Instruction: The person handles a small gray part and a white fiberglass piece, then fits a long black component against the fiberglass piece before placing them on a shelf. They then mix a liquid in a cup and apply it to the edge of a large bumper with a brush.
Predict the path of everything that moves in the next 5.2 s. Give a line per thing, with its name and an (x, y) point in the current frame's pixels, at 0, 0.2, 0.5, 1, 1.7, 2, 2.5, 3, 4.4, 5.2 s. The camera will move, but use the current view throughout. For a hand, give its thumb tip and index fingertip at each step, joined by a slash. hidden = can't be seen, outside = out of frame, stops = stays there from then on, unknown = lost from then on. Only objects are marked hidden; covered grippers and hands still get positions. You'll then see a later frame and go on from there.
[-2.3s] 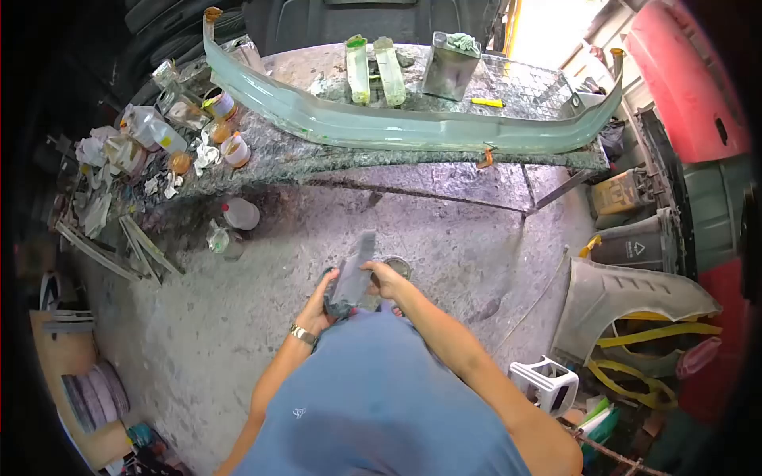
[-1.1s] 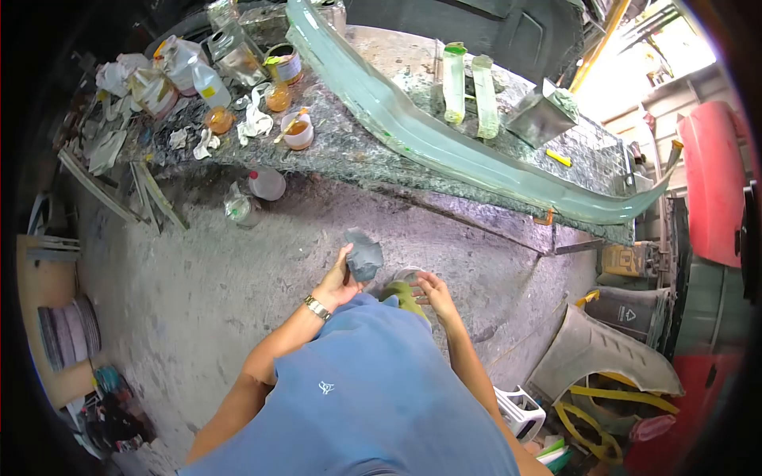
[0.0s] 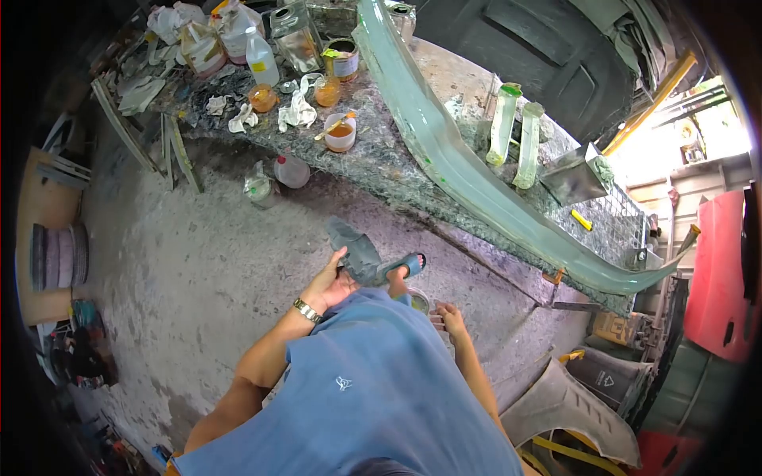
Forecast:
long dark gray trim panel: (357, 253) (351, 252) (353, 257) (345, 256) (343, 253) (344, 252) (346, 254) (341, 258) (390, 227) (329, 216)
whitish fiberglass piece with black marks: (529, 145) (529, 145) (529, 145) (529, 145) (529, 145) (529, 145) (529, 145) (529, 145) (528, 147) (555, 142)
left hand: (341, 247)/(360, 254) (336, 253)/(354, 257) (339, 256)/(350, 264) (329, 252)/(345, 258) (328, 249)/(344, 253) (326, 249)/(343, 253) (329, 250)/(344, 254) (325, 251)/(339, 252) (399, 242)/(388, 243) (311, 216)/(327, 212)
right hand: (438, 307)/(435, 304) (437, 322)/(434, 320) (434, 341)/(432, 340) (435, 321)/(433, 320) (431, 329)/(428, 328) (430, 326)/(427, 325) (435, 316)/(437, 311) (418, 424)/(452, 395) (533, 148)/(532, 150) (566, 156)/(562, 147)

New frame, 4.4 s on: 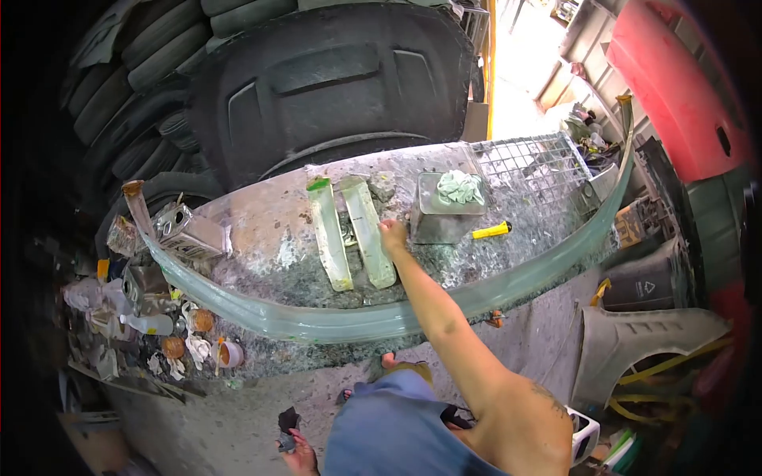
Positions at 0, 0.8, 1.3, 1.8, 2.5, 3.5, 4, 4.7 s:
long dark gray trim panel: (288, 428) (256, 434) (249, 453) (259, 463) (262, 472) outside outside outside
whitish fiberglass piece with black marks: (369, 233) (329, 298) (283, 435) (279, 442) (252, 468) (233, 465) (244, 474) outside
left hand: (298, 439)/(298, 436) (246, 441)/(253, 432) (233, 452)/(246, 447) (241, 460)/(254, 456) (247, 466)/(256, 457) outside/(292, 475) outside outside
right hand: (377, 224)/(380, 225) (353, 295)/(346, 284) (298, 435)/(292, 429) (293, 443)/(283, 435) (257, 469)/(250, 461) (235, 464)/(225, 457) (243, 472)/(234, 463) outside

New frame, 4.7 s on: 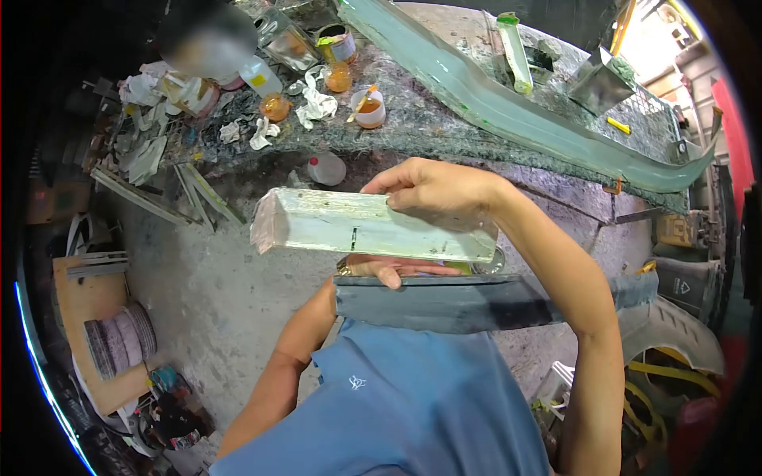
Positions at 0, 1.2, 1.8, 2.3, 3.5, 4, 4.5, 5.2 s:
long dark gray trim panel: (494, 303) (507, 322) (512, 314) (506, 306) (538, 301) (528, 301) (533, 299) (544, 297)
whitish fiberglass piece with black marks: (371, 227) (400, 242) (401, 243) (401, 227) (397, 240) (400, 249) (414, 249) (442, 255)
left hand: (396, 279)/(451, 255) (420, 276)/(457, 277) (426, 274)/(463, 277) (420, 266)/(459, 273) (407, 259)/(433, 262) (402, 258)/(431, 261) (422, 258)/(449, 262) (449, 245)/(467, 249)
right hand: (394, 207)/(365, 205) (425, 268)/(409, 229) (443, 258)/(415, 230) (430, 255)/(421, 211) (436, 259)/(414, 229) (441, 267)/(420, 240) (449, 266)/(429, 241) (452, 271)/(441, 243)

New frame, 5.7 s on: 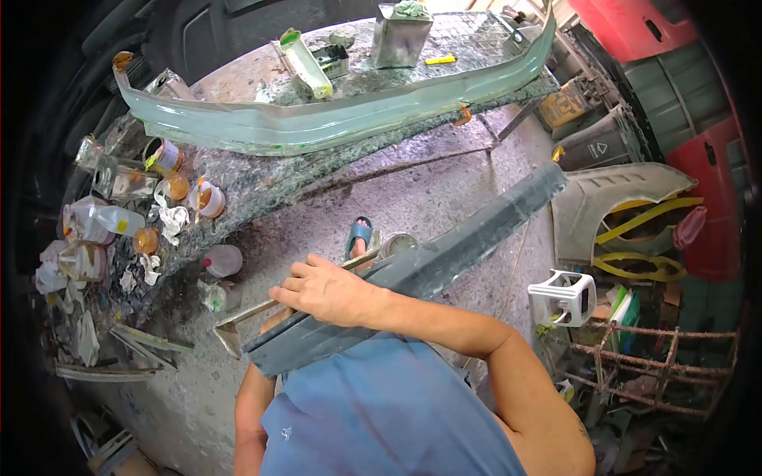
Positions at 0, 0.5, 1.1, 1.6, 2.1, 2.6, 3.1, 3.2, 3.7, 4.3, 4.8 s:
long dark gray trim panel: (419, 274) (416, 268) (417, 268) (399, 273) (396, 276) (408, 266) (350, 295) (345, 304) (344, 314) (335, 306) (293, 287)
whitish fiberglass piece with black marks: (276, 306) (270, 297) (264, 298) (262, 292) (262, 311) (257, 287) (310, 182) (341, 187) (338, 281) (324, 274) (296, 247)
left hand: (297, 290)/(317, 281) (297, 297)/(316, 286) (292, 302)/(309, 291) (293, 317)/(307, 301) (262, 355)/(267, 345) (292, 301)/(312, 297) (267, 313)/(315, 304) (273, 316)/(313, 311) (288, 312)/(305, 314) (314, 316)/(322, 318) (308, 301)/(298, 291)
right hand: (300, 306)/(278, 291) (293, 299)/(270, 278) (289, 301)/(269, 286) (291, 288)/(264, 281) (294, 301)/(265, 297) (296, 282)/(265, 272) (363, 175)/(344, 163) (378, 177)/(358, 167) (342, 274)/(329, 272) (329, 265)/(318, 265) (307, 244)/(297, 243)

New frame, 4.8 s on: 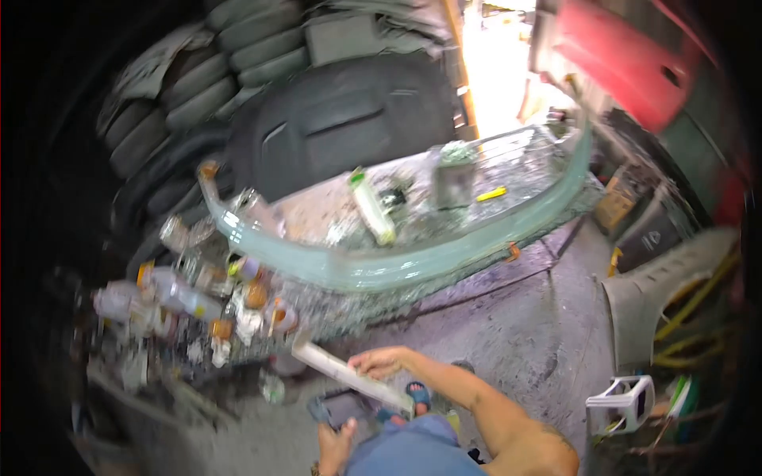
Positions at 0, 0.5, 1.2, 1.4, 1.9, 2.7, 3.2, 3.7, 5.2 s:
long dark gray trim panel: (342, 408) (291, 431) (294, 427) (301, 426) (336, 416) (310, 402) (307, 407) (321, 406) (332, 406)
whitish fiberglass piece with black marks: (351, 376) (299, 392) (280, 359) (279, 352) (286, 359) (260, 343) (268, 359) (278, 366) (281, 368)
left hand: (350, 420)/(345, 411) (300, 436)/(290, 432) (274, 439)/(288, 443) (279, 435)/(292, 439) (307, 422)/(320, 424) (283, 399)/(286, 389) (281, 405)/(284, 395) (287, 404)/(290, 393) (292, 400)/(295, 389)
right hand: (360, 375)/(352, 373) (307, 385)/(302, 382) (281, 343)/(274, 348) (286, 329)/(274, 354) (293, 341)/(281, 347) (274, 341)/(265, 333) (280, 357)/(269, 347) (293, 364)/(281, 356) (303, 370)/(289, 361)

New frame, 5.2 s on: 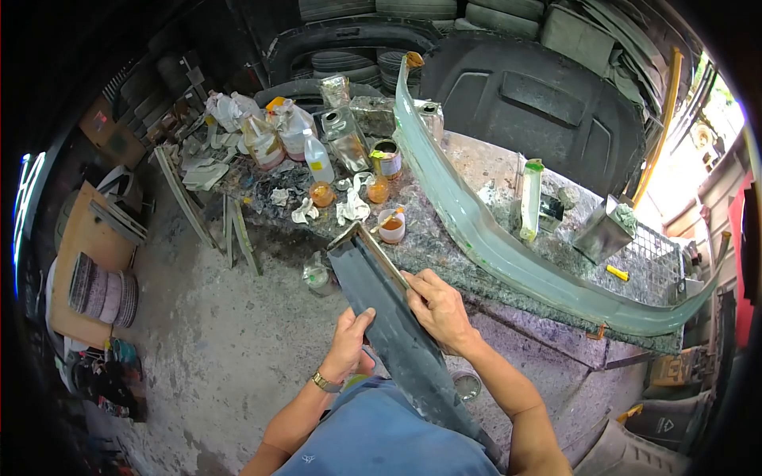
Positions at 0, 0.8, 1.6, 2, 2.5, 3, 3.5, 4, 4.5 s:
long dark gray trim panel: (402, 343) (402, 345) (402, 348) (402, 349) (404, 348) (403, 352) (400, 353) (380, 345) (368, 340)
whitish fiberglass piece with black marks: (393, 276) (392, 278) (392, 282) (391, 282) (393, 281) (398, 278) (406, 278) (423, 270) (400, 277)
left hand: (371, 310)/(381, 302) (371, 312)/(380, 305) (370, 315)/(380, 309) (370, 315)/(381, 309) (371, 317)/(381, 310) (367, 319)/(375, 312) (362, 322)/(370, 315) (370, 351)/(369, 366) (366, 356)/(362, 366)
right hand: (413, 294)/(407, 275) (412, 297)/(406, 279) (412, 301)/(405, 284) (413, 302)/(405, 285) (415, 301)/(407, 284) (420, 293)/(412, 276) (426, 292)/(419, 274) (442, 281)/(435, 262) (427, 289)/(421, 271)

